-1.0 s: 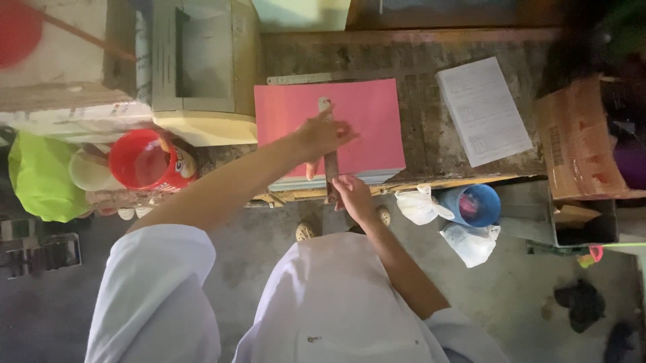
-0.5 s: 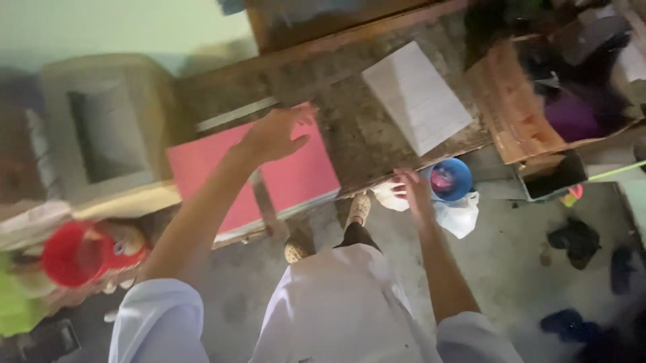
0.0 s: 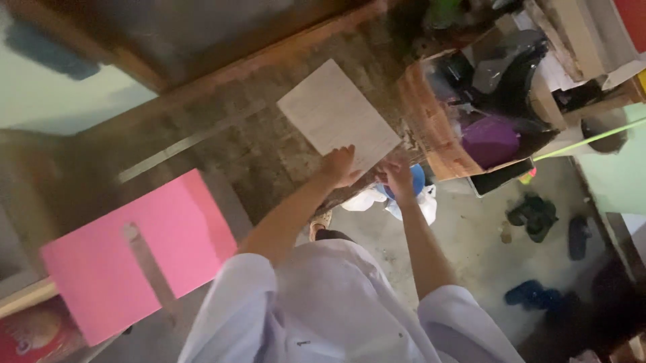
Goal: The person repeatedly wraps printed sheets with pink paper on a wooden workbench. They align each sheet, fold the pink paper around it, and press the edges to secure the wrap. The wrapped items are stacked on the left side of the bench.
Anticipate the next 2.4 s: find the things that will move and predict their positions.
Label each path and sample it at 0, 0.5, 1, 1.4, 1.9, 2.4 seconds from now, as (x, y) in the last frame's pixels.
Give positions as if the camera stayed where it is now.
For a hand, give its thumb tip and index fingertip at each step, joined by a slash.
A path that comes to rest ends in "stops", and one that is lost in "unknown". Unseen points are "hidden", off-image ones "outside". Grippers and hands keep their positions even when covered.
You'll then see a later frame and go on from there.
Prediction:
left hand: (359, 172)/(350, 154) (367, 174)/(353, 157) (354, 156)/(349, 153) (353, 156)/(350, 149) (353, 153)/(345, 149) (343, 150)/(345, 152)
right hand: (383, 164)/(386, 159) (390, 160)/(392, 158) (375, 154)/(376, 153) (367, 155)/(368, 154) (359, 144)/(356, 149) (361, 149)/(357, 150)

